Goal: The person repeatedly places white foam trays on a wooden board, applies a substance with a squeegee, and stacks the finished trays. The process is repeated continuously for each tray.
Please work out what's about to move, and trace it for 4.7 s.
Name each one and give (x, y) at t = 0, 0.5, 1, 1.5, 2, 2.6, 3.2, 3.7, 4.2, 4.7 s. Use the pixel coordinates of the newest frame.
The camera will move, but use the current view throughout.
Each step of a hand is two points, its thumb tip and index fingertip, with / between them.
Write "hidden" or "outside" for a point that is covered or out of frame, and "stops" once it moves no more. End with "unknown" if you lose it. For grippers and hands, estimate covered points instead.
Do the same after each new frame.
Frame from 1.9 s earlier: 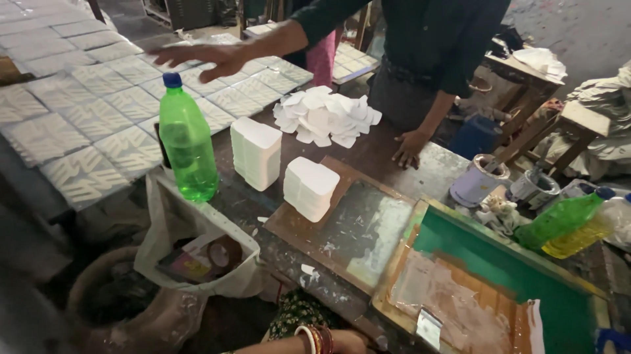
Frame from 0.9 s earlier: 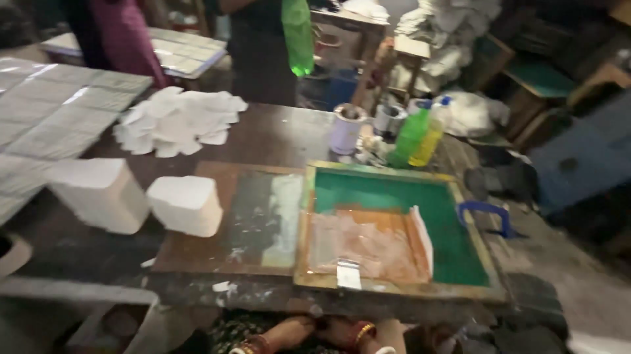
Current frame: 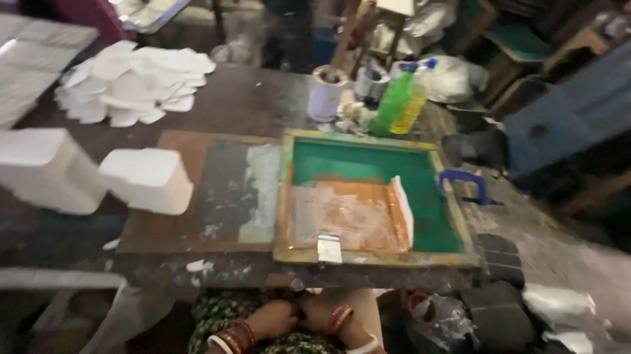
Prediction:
shorter stack of white cut pieces: (148, 180) (148, 180) (176, 194) (175, 193) (199, 207) (181, 210) (187, 205) (171, 211) (159, 210) (175, 212)
left hand: (297, 317)/(301, 315) (158, 237)/(167, 240) (136, 198)/(154, 208) (164, 192)/(147, 189) (193, 207)/(167, 200) (187, 216)/(142, 205) (196, 207)/(157, 199) (193, 207)/(152, 199) (201, 207)/(169, 192) (213, 211)/(202, 195)
right hand: (299, 323)/(294, 316) (240, 284)/(232, 267) (182, 184)/(181, 174) (195, 192)/(193, 186) (218, 207)/(210, 201) (208, 207)/(196, 205) (217, 205)/(210, 202) (215, 205)/(206, 203) (296, 205)/(296, 195) (340, 251)/(342, 238)

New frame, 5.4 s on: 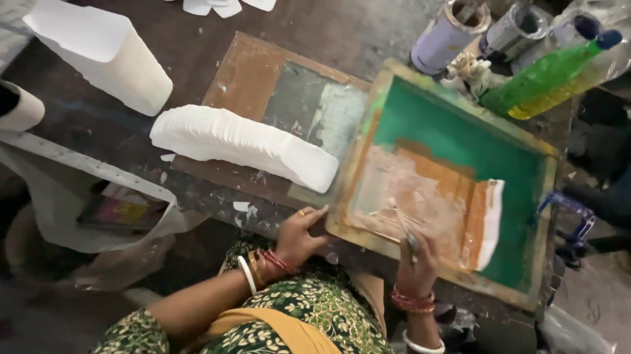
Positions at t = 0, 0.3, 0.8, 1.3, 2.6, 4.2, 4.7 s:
wooden printing screen with green mesh: (446, 185) (497, 147) (554, 180) (553, 205) (443, 176) hidden (538, 185)
small metal squeegee: (406, 231) hidden hidden hidden (359, 228) hidden hidden
flat white cut piece: hidden hidden (291, 155) (351, 183) (301, 59) stops
flat white cut piece: hidden hidden hidden hidden hidden (355, 165) (353, 183)
left hand: (335, 237)/(329, 204) (350, 225)/(364, 207) (314, 190)/(316, 182) (356, 216)/(370, 206) (330, 245)/(312, 232) (360, 205)/(370, 194) (358, 222)/(367, 217)
right hand: (400, 237)/(404, 228) (438, 244)/(443, 238) (550, 316)/(552, 311) outside/(601, 353) (364, 238)/(357, 223) unknown

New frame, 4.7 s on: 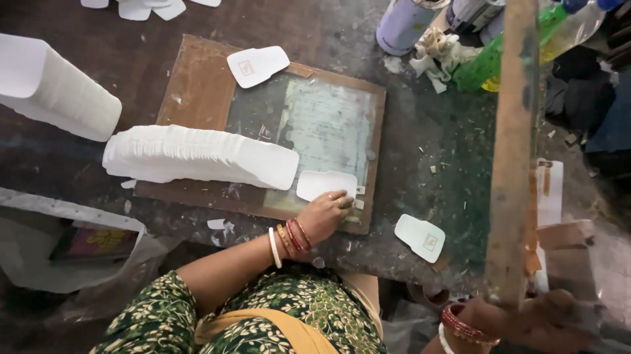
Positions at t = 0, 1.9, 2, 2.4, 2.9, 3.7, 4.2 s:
wooden printing screen with green mesh: (518, 162) hidden hidden hidden (502, 150) (428, 158) (423, 165)
small metal squeegee: hidden hidden hidden hidden hidden (392, 238) (346, 187)
flat white cut piece: (326, 186) (223, 23) (211, 37) stops
flat white cut piece: hidden hidden hidden (287, 161) (325, 175) (311, 181) (311, 181)
left hand: (343, 218)/(351, 211) (279, 132)/(270, 121) (292, 175)/(290, 160) (304, 187)/(302, 184) (338, 208)/(346, 198) (325, 237)/(327, 239) (314, 238)/(298, 230)

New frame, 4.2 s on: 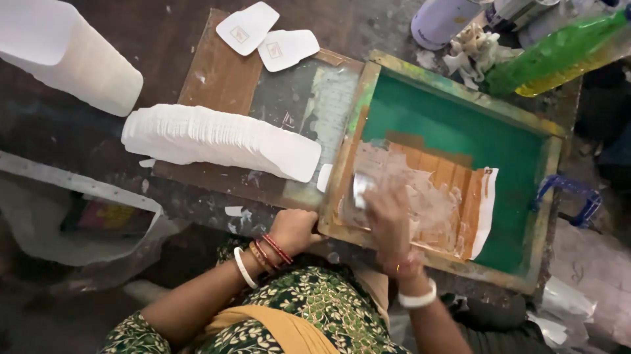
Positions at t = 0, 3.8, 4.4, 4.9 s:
small metal squeegee: (363, 189) hidden (393, 215) (370, 178)
left hand: (325, 238)/(309, 229) (353, 237)/(359, 234) (332, 243)/(314, 234) (330, 240)/(309, 228)

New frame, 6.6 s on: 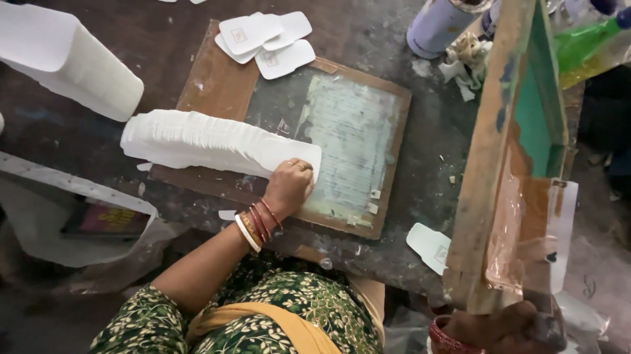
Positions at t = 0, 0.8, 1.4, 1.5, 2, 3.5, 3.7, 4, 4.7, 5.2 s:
wooden printing screen with green mesh: (513, 162) (512, 175) (512, 153) (511, 163) (416, 173) (522, 152) (523, 155) (524, 159) (528, 173) (525, 176)
flat white cut piece: (293, 157) (356, 181) (367, 185) (358, 186) (347, 189) (347, 189) (350, 185) (280, 14) (290, 39) (290, 39)
flat white cut piece: hidden hidden hidden hidden hidden hidden hidden hidden (346, 166) (347, 182)
left hand: (312, 187)/(311, 182) (351, 214)/(360, 205) (322, 207)/(331, 196) (318, 205)/(327, 195) (309, 237)/(305, 219) (333, 174)/(333, 168) (339, 163)/(340, 160) (313, 148)/(313, 132) (356, 199)/(365, 188) (356, 217)/(364, 210)
right hand: (526, 330)/(512, 318) (536, 306)/(565, 314) (492, 284)/(507, 283) (487, 281)/(501, 279) (386, 239)/(392, 226) (530, 311)/(542, 305) unknown

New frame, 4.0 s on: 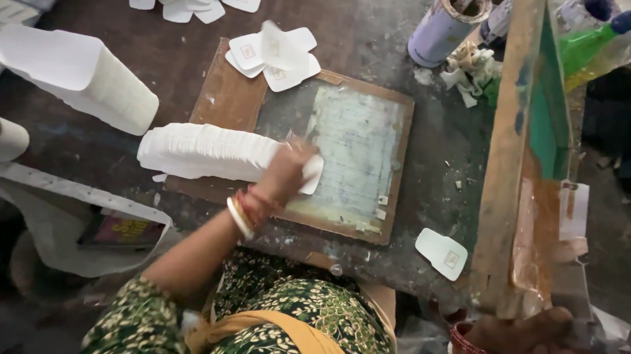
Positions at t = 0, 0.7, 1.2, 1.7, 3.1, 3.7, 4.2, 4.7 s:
wooden printing screen with green mesh: (523, 170) (526, 184) (523, 187) (449, 183) (456, 192) (515, 190) (528, 202) (518, 204)
small metal squeegee: hidden hidden hidden (399, 226) (374, 240) (524, 288) (543, 305) (561, 326)
flat white cut piece: (279, 47) (291, 65) (291, 65) (291, 65) (291, 65) (291, 65) (291, 65) hidden
flat white cut piece: hidden (348, 182) (349, 198) (338, 194) (338, 194) (356, 203) (305, 67) (305, 67)
flat white cut piece: hidden hidden hidden hidden hidden hidden (297, 171) (348, 178)
left hand: (316, 165)/(315, 150) (359, 214)/(368, 203) (361, 231)/(368, 225) (338, 245)/(320, 242) (339, 259)/(326, 245) (333, 183)/(331, 177) (308, 202)/(310, 188) (353, 213)/(367, 203)

